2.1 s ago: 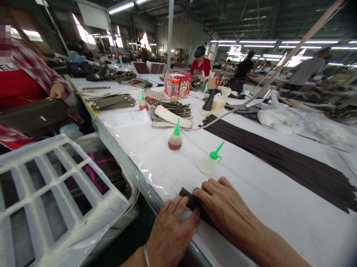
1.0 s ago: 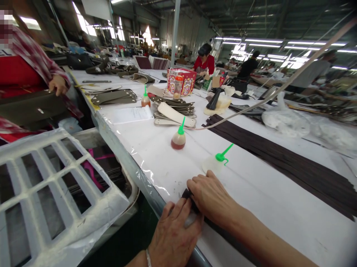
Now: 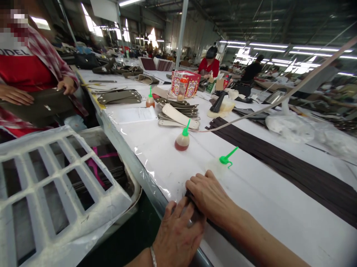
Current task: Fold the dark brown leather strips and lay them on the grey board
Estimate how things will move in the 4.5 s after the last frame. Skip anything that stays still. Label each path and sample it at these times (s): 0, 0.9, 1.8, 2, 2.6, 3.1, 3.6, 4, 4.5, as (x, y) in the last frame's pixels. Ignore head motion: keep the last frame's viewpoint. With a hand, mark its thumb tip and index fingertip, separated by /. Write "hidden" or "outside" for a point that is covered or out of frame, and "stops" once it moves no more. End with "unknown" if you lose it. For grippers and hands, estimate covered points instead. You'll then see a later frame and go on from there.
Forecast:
dark brown leather strip: (230, 239) (243, 246) (210, 216) (197, 211) (205, 217) (260, 259) (270, 261) (269, 264) (263, 258)
black wiping cloth: (190, 194) (216, 196) (218, 206) (190, 192) (191, 189) (266, 231) outside outside outside
left hand: (204, 233)/(207, 215) (201, 223)/(204, 204) (184, 203)/(190, 197) (184, 204)/(187, 195) (186, 204)/(188, 198) (182, 199)/(183, 191) (237, 252)/(249, 242) outside outside
right hand: (192, 185)/(193, 191) (221, 192)/(215, 192) (223, 204)/(216, 206) (196, 188)/(190, 187) (201, 190)/(197, 191) (266, 225)/(260, 222) outside outside outside

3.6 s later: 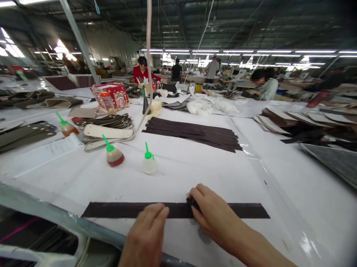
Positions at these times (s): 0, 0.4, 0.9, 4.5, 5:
dark brown leather strip: (176, 211) (186, 210) (185, 209) hidden hidden
black wiping cloth: (192, 202) (208, 202) (211, 203) (262, 197) (259, 208)
left hand: (155, 222)/(164, 208) (185, 226)/(191, 212) (189, 229)/(196, 213) unknown
right hand: (199, 206)/(192, 205) (218, 201)/(210, 205) (220, 207)/(213, 206) (266, 199)/(264, 200) (265, 203)/(262, 203)

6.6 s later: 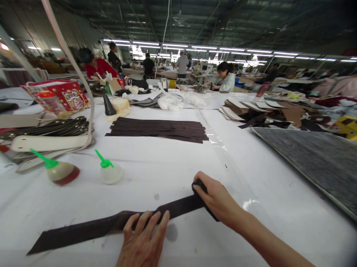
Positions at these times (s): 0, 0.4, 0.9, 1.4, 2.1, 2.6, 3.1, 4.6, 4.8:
dark brown leather strip: (137, 218) (138, 220) (139, 217) (142, 215) (205, 195) (212, 203) (218, 206) stops
black wiping cloth: (201, 190) (210, 188) (209, 188) (179, 201) (230, 194) (258, 180) (181, 205) (180, 214) (180, 214)
clear squeeze bottle with green nozzle: (111, 172) (111, 172) (111, 172) (111, 172) (111, 172) (111, 172) (111, 172) (121, 210) (120, 209)
left hand: (165, 230)/(169, 214) (160, 229)/(168, 217) (160, 229)/(168, 217) (163, 231)/(169, 217) (187, 208)/(191, 194) (180, 224)/(185, 205) (111, 176)/(99, 165) (106, 229)/(132, 195) (105, 227)/(132, 195)
right hand: (194, 185)/(194, 189) (217, 189)/(211, 190) (213, 190)/(209, 190) (182, 198)/(181, 200) (231, 192)/(229, 194) (252, 178)/(251, 174) (172, 186)/(172, 187) (170, 207)/(171, 206) (171, 207)/(171, 206)

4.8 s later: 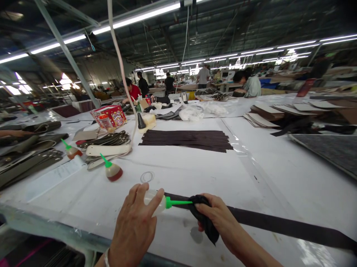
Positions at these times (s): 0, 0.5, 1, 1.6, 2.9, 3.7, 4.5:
dark brown leather strip: (245, 218) (245, 218) (245, 218) (245, 218) (184, 205) (244, 213) (260, 219)
black wiping cloth: (204, 214) (203, 213) (205, 210) (203, 195) (178, 194) (189, 194) (214, 203)
clear squeeze bottle with green nozzle: (156, 201) (155, 200) (158, 197) (145, 170) stops
left hand: (146, 212)/(164, 190) (145, 209)/(163, 190) (155, 204)/(162, 184) (149, 169)/(143, 161) (162, 206)/(170, 199) (164, 204)/(171, 197) (187, 209)/(191, 203)
right hand: (196, 206)/(196, 207) (195, 206)/(195, 207) (198, 201)/(197, 203) (200, 195)/(196, 193) (181, 192)/(181, 200) (201, 194)/(183, 186) (228, 204)/(208, 197)

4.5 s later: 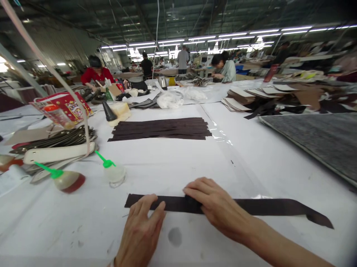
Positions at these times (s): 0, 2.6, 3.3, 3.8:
dark brown leather strip: (237, 206) (206, 207) (221, 209) (195, 206)
black wiping cloth: (192, 201) (262, 197) (226, 197) hidden
left hand: (162, 214)/(168, 204) (208, 238)/(203, 213) (207, 239)/(198, 212) (172, 226)/(175, 213)
right hand: (207, 199)/(185, 195) (294, 217)/(268, 185) (249, 209)/(232, 185) unknown

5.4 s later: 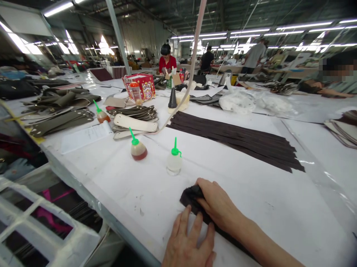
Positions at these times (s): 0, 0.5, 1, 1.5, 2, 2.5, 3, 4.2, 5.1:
dark brown leather strip: (234, 242) (230, 237) (221, 230) (250, 249) (274, 265) outside outside outside outside
black wiping cloth: (194, 194) (185, 181) (179, 176) (191, 175) (228, 195) (222, 224) (253, 224) (296, 247) outside
left hand: (217, 247)/(215, 224) (216, 247)/(214, 224) (216, 245)/(215, 224) (211, 247)/(216, 226) (209, 246)/(217, 227) (212, 247)/(217, 228) (206, 244)/(218, 227) (204, 245)/(217, 229) (224, 229)/(217, 214)
right hand: (202, 191)/(199, 192) (192, 183)/(186, 182) (186, 177)/(183, 176) (195, 179)/(195, 177) (229, 200)/(225, 199) (238, 219)/(233, 218) (265, 230)/(254, 226) (321, 260)/(303, 253) outside

